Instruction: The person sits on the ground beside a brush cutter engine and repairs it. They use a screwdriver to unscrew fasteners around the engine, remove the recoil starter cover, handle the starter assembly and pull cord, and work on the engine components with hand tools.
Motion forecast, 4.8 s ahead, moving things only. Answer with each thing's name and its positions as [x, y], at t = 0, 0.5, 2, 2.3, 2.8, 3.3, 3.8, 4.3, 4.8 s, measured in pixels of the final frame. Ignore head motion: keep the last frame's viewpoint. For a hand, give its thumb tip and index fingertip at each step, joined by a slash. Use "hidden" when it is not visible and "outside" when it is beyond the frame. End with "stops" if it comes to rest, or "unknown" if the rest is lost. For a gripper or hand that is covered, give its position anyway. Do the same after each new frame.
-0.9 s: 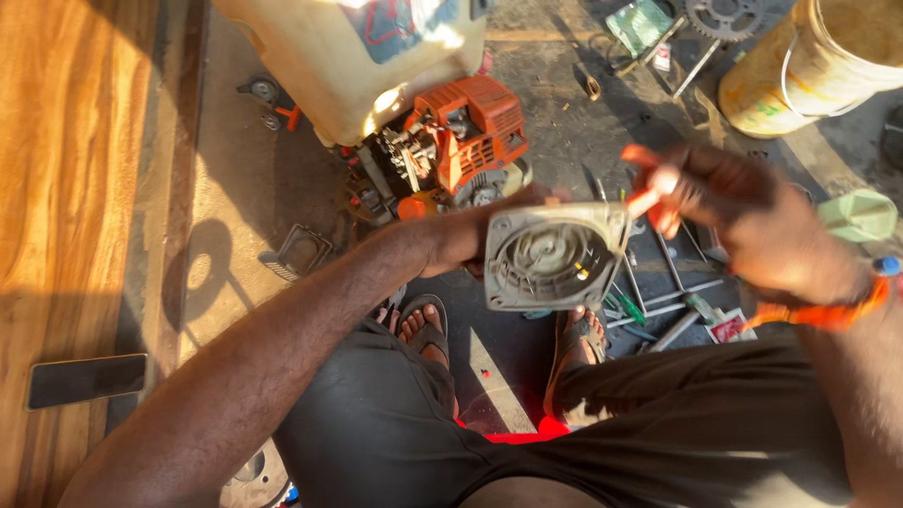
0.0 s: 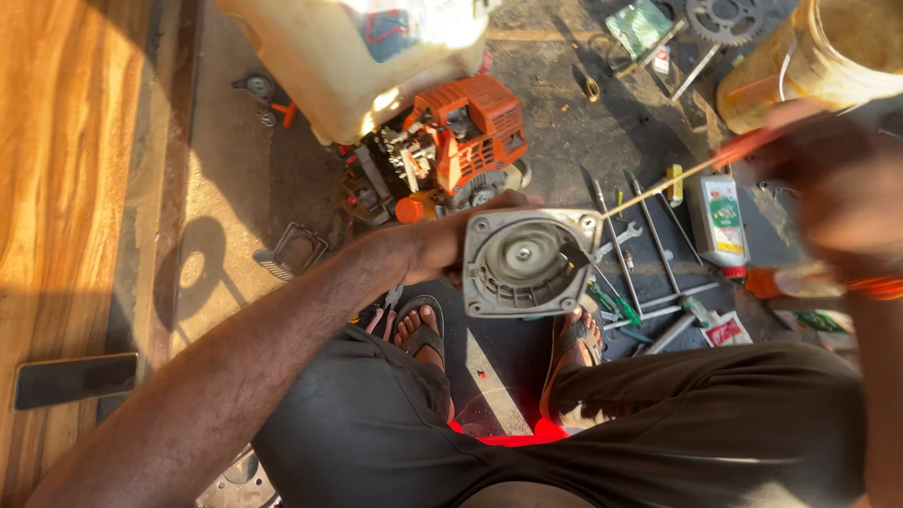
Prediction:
grey recoil starter cover: [528, 261] [512, 252] [624, 170] [567, 172] [470, 138] [475, 169] [478, 162] [475, 161] [462, 160]
orange pull cord handle: [748, 144] [741, 141] [536, 156] [477, 180] [443, 164] [460, 189] [461, 181] [457, 185] [446, 181]
left hand: [524, 205]/[544, 209] [508, 195]/[527, 210] [514, 178]/[512, 213] [469, 136]/[474, 185] [451, 144]/[447, 157] [450, 166]/[434, 173] [429, 144]/[411, 160] stops
right hand: [763, 148]/[731, 138] [781, 117]/[741, 111] [692, 181]/[653, 152] [631, 164]/[597, 145] [491, 159]/[507, 122] [473, 207]/[506, 170] [470, 198]/[508, 160] [472, 199]/[508, 156] [460, 198]/[498, 154]

